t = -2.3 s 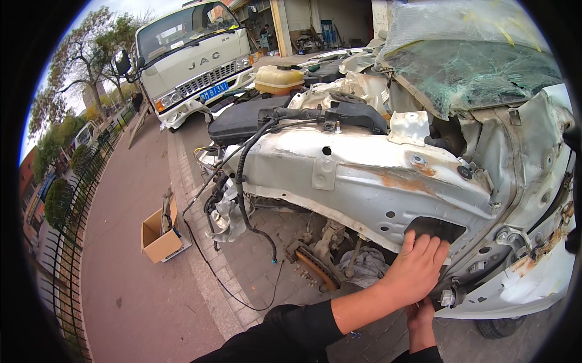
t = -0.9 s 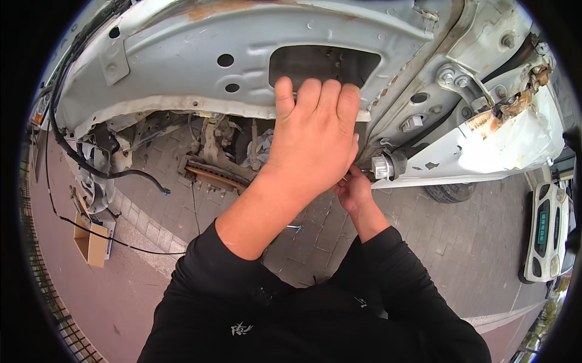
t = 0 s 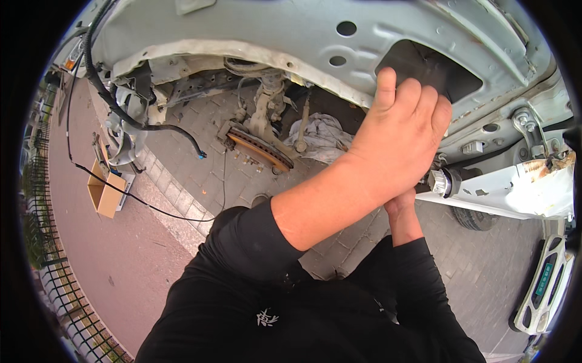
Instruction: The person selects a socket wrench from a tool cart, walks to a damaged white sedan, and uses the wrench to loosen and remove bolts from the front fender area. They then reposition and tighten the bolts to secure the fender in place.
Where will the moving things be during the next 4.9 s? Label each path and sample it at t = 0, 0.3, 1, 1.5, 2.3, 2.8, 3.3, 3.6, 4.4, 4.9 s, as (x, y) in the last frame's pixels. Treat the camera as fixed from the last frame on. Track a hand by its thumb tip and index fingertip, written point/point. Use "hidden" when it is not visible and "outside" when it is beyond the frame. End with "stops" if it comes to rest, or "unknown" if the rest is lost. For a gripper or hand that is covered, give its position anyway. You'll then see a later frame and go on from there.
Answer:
left hand: (427, 132)/(431, 105) (424, 140)/(430, 102) (423, 145)/(433, 103) (420, 149)/(432, 104) (422, 141)/(431, 101) (421, 144)/(432, 101) (417, 143)/(434, 103) (416, 142)/(434, 101) (413, 141)/(426, 93) (420, 148)/(431, 102)
right hand: (402, 166)/(392, 158) (404, 164)/(392, 155) (400, 168)/(390, 161) (399, 168)/(390, 161) (399, 164)/(387, 159) (401, 166)/(386, 159) (395, 167)/(387, 165) (394, 163)/(382, 161) (388, 164)/(385, 166) (402, 165)/(394, 164)

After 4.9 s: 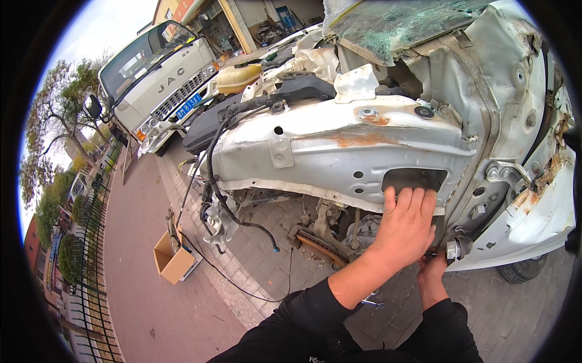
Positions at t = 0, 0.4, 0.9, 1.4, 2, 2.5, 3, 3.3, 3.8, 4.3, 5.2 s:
black-handled ratchet socket wrench: (429, 255) (421, 268) (438, 297) (438, 299) (439, 298) (439, 298) (440, 298) (438, 298) (446, 304) hidden hidden
left hand: (431, 228)/(429, 192) (429, 221)/(432, 190) (448, 258)/(448, 258) (452, 245)/(452, 249) (453, 245)/(454, 248) (453, 243)/(453, 247) (451, 247)/(452, 245) (453, 245)/(453, 247) (457, 244)/(459, 247) (460, 243)/(465, 250) (456, 249)/(458, 253)
right hand: (439, 245)/(432, 246) (429, 262)/(422, 262) (437, 295)/(429, 299) (433, 298)/(426, 303) (431, 299)/(425, 304) (430, 300)/(424, 305) (431, 301)/(424, 306) (429, 301)/(422, 306) (433, 304)/(426, 308) (425, 310)/(431, 299) (422, 301)/(417, 305)

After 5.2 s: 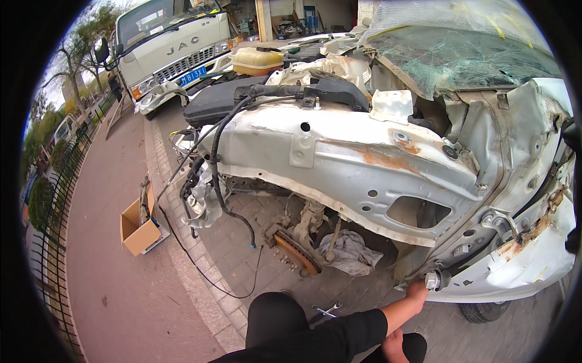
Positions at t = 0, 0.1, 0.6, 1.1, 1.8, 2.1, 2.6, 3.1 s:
left hand: (426, 280)/(427, 284) (425, 280)/(427, 284) (424, 278)/(425, 281) (424, 282)/(425, 283) (424, 280)/(425, 281) (424, 277)/(426, 280) (419, 278)/(425, 280) (415, 285)/(414, 285)

